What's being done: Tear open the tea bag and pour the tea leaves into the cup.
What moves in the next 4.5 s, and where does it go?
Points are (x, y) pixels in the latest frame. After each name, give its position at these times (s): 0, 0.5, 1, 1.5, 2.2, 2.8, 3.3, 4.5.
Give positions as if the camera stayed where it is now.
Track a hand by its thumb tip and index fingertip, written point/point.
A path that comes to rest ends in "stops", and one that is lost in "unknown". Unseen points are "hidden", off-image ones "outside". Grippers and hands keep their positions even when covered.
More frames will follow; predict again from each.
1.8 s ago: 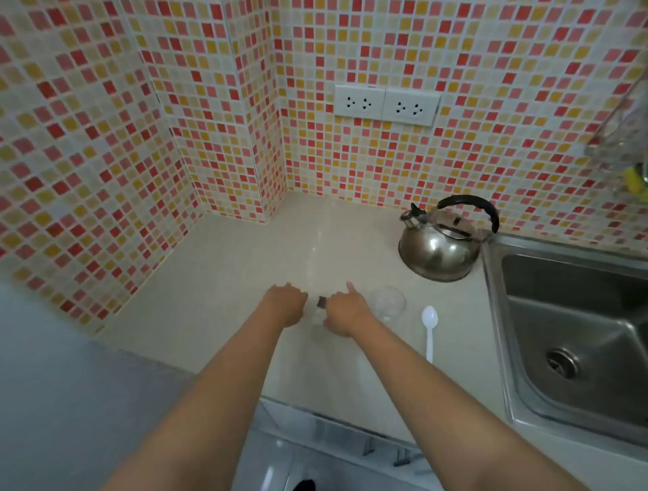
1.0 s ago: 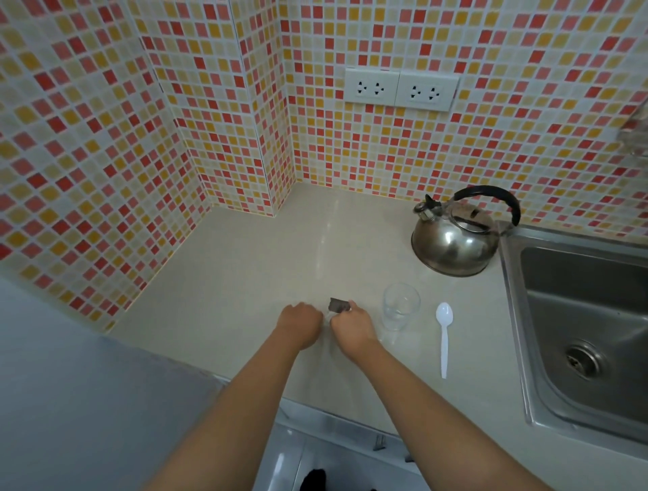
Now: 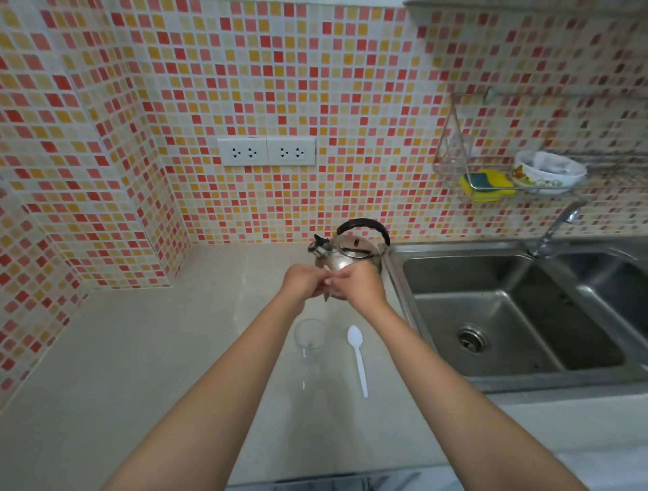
small clear plastic tea bag: (327, 290) (323, 300) (310, 300) (318, 302) (317, 301) (321, 290) (320, 285) (294, 304)
left hand: (330, 275)/(328, 279) (328, 280)/(329, 288) (317, 282)/(319, 288) (316, 290)/(314, 294) (316, 293)/(317, 289) (313, 278)/(315, 275) (324, 294)/(326, 270) (306, 311)/(304, 285)
right hand: (327, 280)/(329, 289) (336, 291)/(332, 294) (315, 286)/(320, 294) (325, 291)/(324, 303) (321, 290)/(325, 303) (329, 289)/(331, 294) (321, 277)/(327, 289) (358, 369)/(368, 363)

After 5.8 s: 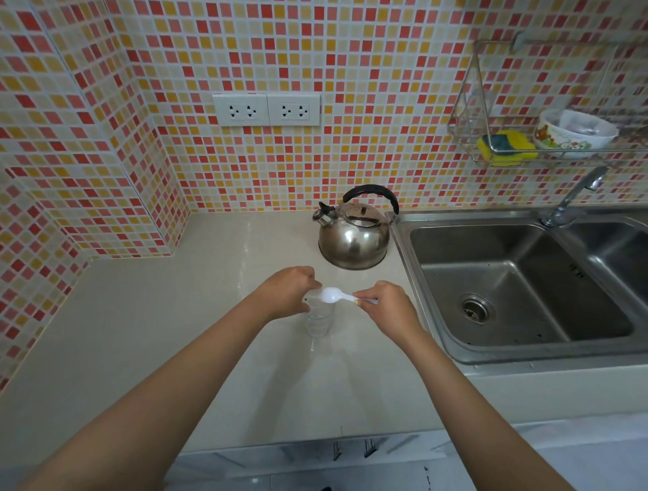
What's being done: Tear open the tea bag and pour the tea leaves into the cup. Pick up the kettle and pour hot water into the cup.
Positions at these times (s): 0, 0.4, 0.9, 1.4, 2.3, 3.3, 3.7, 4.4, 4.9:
small clear plastic tea bag: (310, 297) (317, 301) (320, 306) (316, 299) (308, 287) (307, 291) (301, 291) (294, 289) (302, 280)
white plastic spoon: (346, 297) (350, 302) (351, 305) (351, 307) (343, 295) (357, 286) (368, 335) stops
left hand: (309, 307)/(318, 289) (309, 295)/(317, 294) (310, 287)/(316, 292) (312, 288)/(317, 291) (308, 298)/(316, 275) (310, 297)/(319, 275) (308, 299)/(310, 272) (301, 299)/(300, 271) (311, 289)/(306, 260)
right hand: (358, 297)/(354, 291) (362, 302)/(357, 296) (363, 306)/(358, 300) (361, 310)/(356, 306) (355, 298)/(352, 291) (370, 296)/(361, 295) (368, 343)/(373, 350) (362, 346)/(364, 345) (345, 279)/(348, 290)

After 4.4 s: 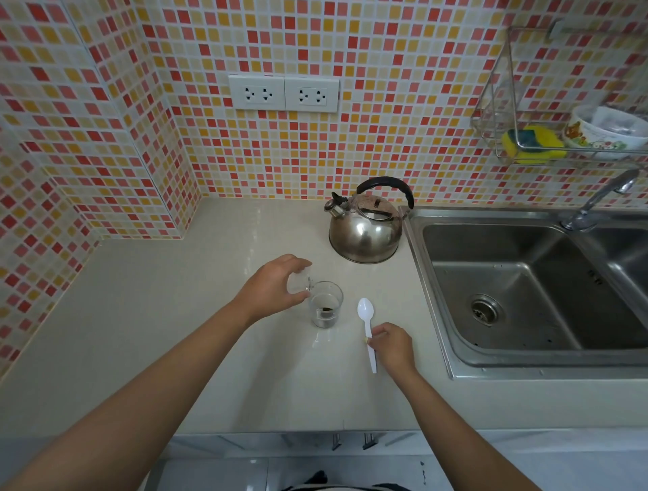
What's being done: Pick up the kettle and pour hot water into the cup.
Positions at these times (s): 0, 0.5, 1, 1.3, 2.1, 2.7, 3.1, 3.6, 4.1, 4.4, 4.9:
small clear plastic tea bag: (303, 280) (311, 272) (318, 269) (326, 271) (330, 283) (321, 286) (309, 289) (260, 317) (262, 321) stops
left hand: (310, 291)/(309, 262) (320, 281)/(317, 251) (315, 261)/(316, 249) (318, 262)/(320, 260) (324, 268)/(329, 271) (317, 267)/(320, 270) (296, 288)/(296, 285) (250, 315)/(248, 311) (253, 316)/(256, 313) (253, 313)/(254, 308) (289, 256)/(287, 255)
right hand: (368, 341)/(370, 341) (355, 273)/(357, 284) (328, 262)/(325, 265) (336, 264)/(336, 263) (335, 266)/(332, 271) (333, 274)/(328, 277) (323, 275)/(323, 279) (284, 319)/(273, 321) (285, 318)/(280, 312) (284, 321)/(278, 315) (329, 275)/(339, 260)

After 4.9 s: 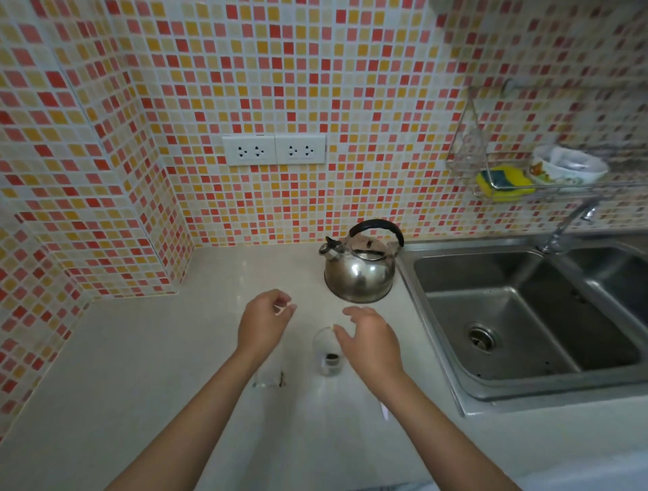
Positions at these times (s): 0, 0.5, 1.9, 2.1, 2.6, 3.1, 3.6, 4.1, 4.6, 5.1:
steel kettle with black handle: (360, 267) (360, 267) (369, 262) (380, 258) (410, 288) (418, 324) (412, 331) (412, 334) (414, 333) (415, 330)
left hand: (293, 305)/(290, 304) (333, 250)/(329, 246) (331, 234)/(332, 236) (340, 227)/(336, 229) (357, 252)/(349, 254) (354, 291)/(354, 281) (346, 310)/(345, 299) stops
right hand: (336, 322)/(343, 306) (379, 258)/(384, 239) (379, 229)/(372, 219) (385, 221)/(378, 205) (405, 236)/(392, 218) (397, 275)/(382, 256) (382, 290)/(366, 274) stops

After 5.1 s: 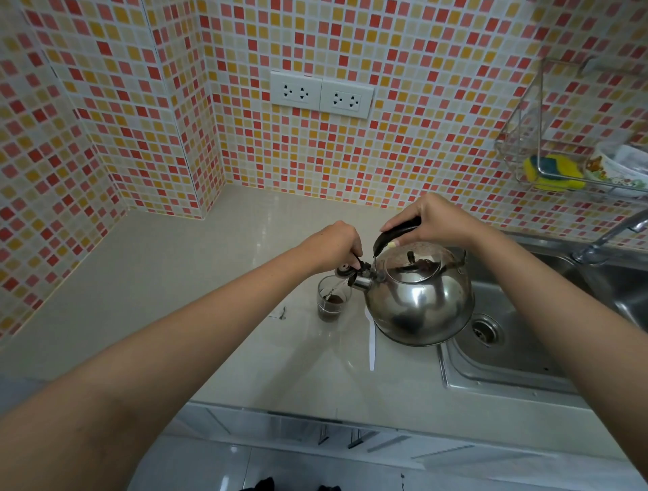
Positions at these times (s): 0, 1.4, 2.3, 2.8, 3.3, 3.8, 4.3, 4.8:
steel kettle with black handle: (418, 292) (418, 293) (403, 247) (384, 240) (379, 245) (379, 244) stops
left hand: (358, 263)/(359, 254) (361, 263)/(361, 254) (366, 210)/(366, 201) (356, 203)/(355, 197) (350, 206)/(352, 202) (350, 207)/(350, 204) (342, 214)/(342, 207) (313, 303)/(318, 271)
right hand: (395, 246)/(381, 230) (402, 248)/(389, 231) (421, 197)/(413, 185) (407, 203)/(399, 195) (402, 207)/(396, 195) (408, 205)/(396, 196) (407, 207)/(405, 191) (376, 306)/(383, 294)

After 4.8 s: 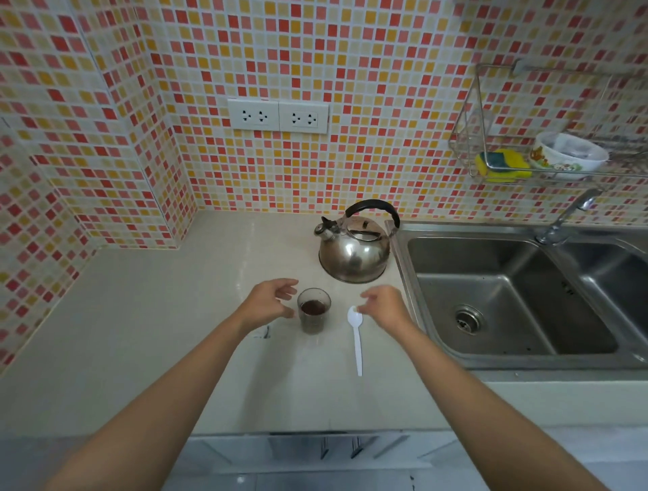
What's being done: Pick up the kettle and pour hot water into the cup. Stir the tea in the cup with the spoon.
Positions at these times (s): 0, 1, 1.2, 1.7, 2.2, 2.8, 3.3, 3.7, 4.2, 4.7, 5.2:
white plastic spoon: (356, 337) (359, 327) (377, 301) (319, 299) (320, 300) (321, 302) (322, 297) (325, 297) (325, 303) (332, 300) (322, 299)
left hand: (294, 318)/(296, 286) (311, 326)/(304, 295) stops
right hand: (356, 312)/(362, 299) (377, 343)/(374, 342) (391, 304)/(387, 300) (320, 290)/(315, 293) (321, 290)/(317, 296) (322, 294)/(317, 299) (322, 289)/(316, 292) (326, 289)/(321, 291) (326, 295)/(322, 299) (337, 289)/(330, 292) (324, 292)/(318, 295)

